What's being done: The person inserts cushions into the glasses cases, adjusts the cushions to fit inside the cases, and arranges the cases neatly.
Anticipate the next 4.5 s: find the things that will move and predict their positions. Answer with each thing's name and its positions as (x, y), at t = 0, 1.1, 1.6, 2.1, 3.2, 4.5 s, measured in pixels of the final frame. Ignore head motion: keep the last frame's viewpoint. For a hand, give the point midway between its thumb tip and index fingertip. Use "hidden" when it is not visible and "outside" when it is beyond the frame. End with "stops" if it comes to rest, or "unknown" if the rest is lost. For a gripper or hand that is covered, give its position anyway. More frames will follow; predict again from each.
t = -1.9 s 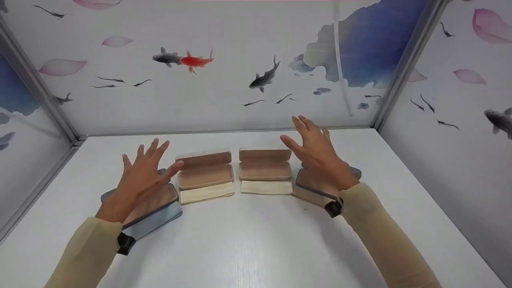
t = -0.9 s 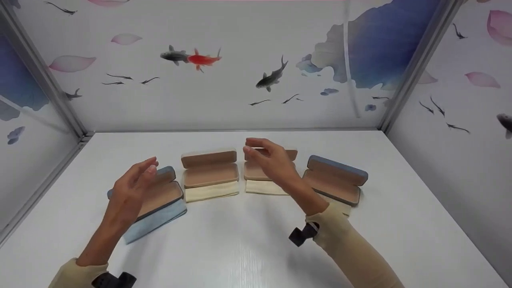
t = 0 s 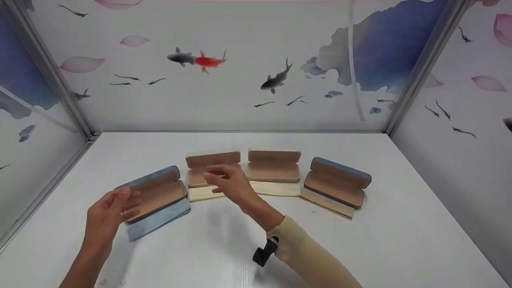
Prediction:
light blue folded cloth: (159, 219) (159, 219) (159, 219) (158, 219) (158, 217) (155, 202)
left hand: (137, 188) (128, 223) (131, 227) (134, 228) (136, 223) (131, 210)
right hand: (210, 173) (192, 197) (191, 201) (190, 203) (191, 203) (188, 187)

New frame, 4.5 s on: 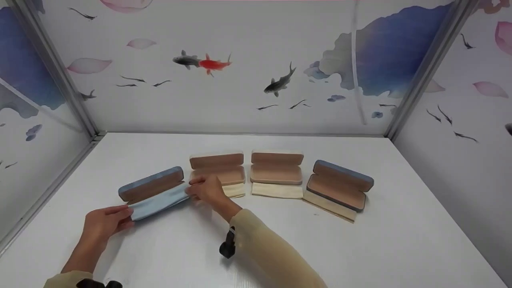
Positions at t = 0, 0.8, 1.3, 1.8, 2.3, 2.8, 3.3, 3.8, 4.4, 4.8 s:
left hand: (135, 210) (132, 207) (131, 207) (135, 207) (133, 209) (133, 209) (123, 209) (120, 194) (124, 190) (125, 191)
right hand: (192, 188) (188, 187) (187, 188) (189, 188) (189, 188) (189, 188) (190, 184) (191, 172) (186, 169) (182, 175)

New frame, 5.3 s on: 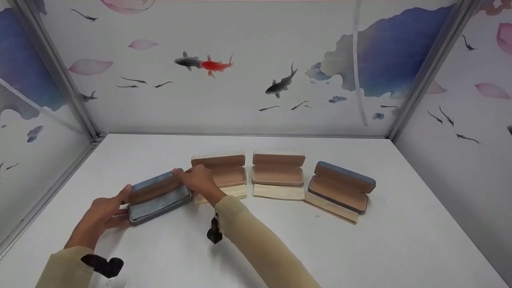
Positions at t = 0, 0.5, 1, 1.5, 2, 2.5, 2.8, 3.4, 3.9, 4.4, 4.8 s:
left hand: (130, 193) (129, 195) (131, 198) (134, 200) (134, 202) (137, 207) (137, 208) (139, 211) (140, 212) (138, 211) (136, 203)
right hand: (186, 176) (187, 178) (185, 182) (191, 184) (193, 187) (189, 191) (189, 192) (192, 191) (190, 192) (190, 191) (191, 186)

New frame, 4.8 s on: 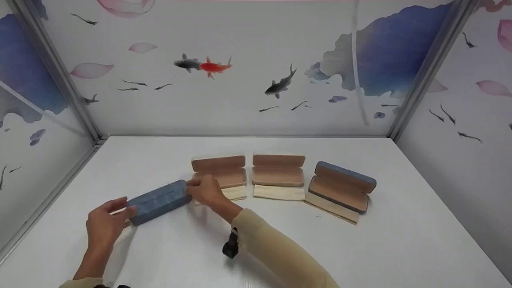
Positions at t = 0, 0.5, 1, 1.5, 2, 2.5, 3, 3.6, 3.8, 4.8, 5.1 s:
cream folded cloth: (233, 193) (233, 193) (233, 193) (233, 193) (233, 193) (226, 194) (226, 196) (225, 198) (223, 196) (221, 189) (220, 187)
left hand: (136, 205) (144, 192) (172, 187) (198, 191) (202, 196) (206, 200) (208, 204) (204, 202) (203, 200) (201, 190) (199, 186)
right hand: (191, 188) (198, 177) (222, 169) (239, 173) (248, 180) (248, 188) (247, 190) (247, 190) (248, 189) (248, 181) (247, 180)

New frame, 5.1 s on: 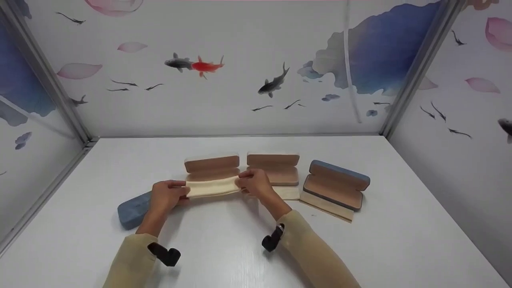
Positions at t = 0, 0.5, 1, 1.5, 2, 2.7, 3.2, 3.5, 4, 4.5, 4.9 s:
cream folded cloth: (213, 188) (214, 181) (213, 177) (214, 174) (214, 176) (214, 178) stops
left hand: (192, 187) (195, 179) (194, 174) (194, 174) (195, 174) (195, 177) (192, 176) (187, 165) (192, 158) stops
right hand: (241, 180) (243, 176) (242, 171) (242, 169) (242, 170) (240, 171) (241, 168) (249, 160) (240, 159) stops

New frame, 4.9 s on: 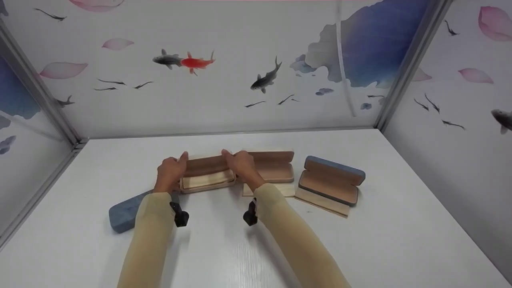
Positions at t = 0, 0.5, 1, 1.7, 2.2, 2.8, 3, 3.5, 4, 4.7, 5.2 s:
left hand: (187, 159) (186, 163) (186, 166) (186, 170) (192, 175) (193, 178) (193, 178) (191, 179) stops
right hand: (231, 159) (234, 156) (237, 157) (233, 166) (232, 169) (232, 172) (232, 173) (232, 175) (233, 178) stops

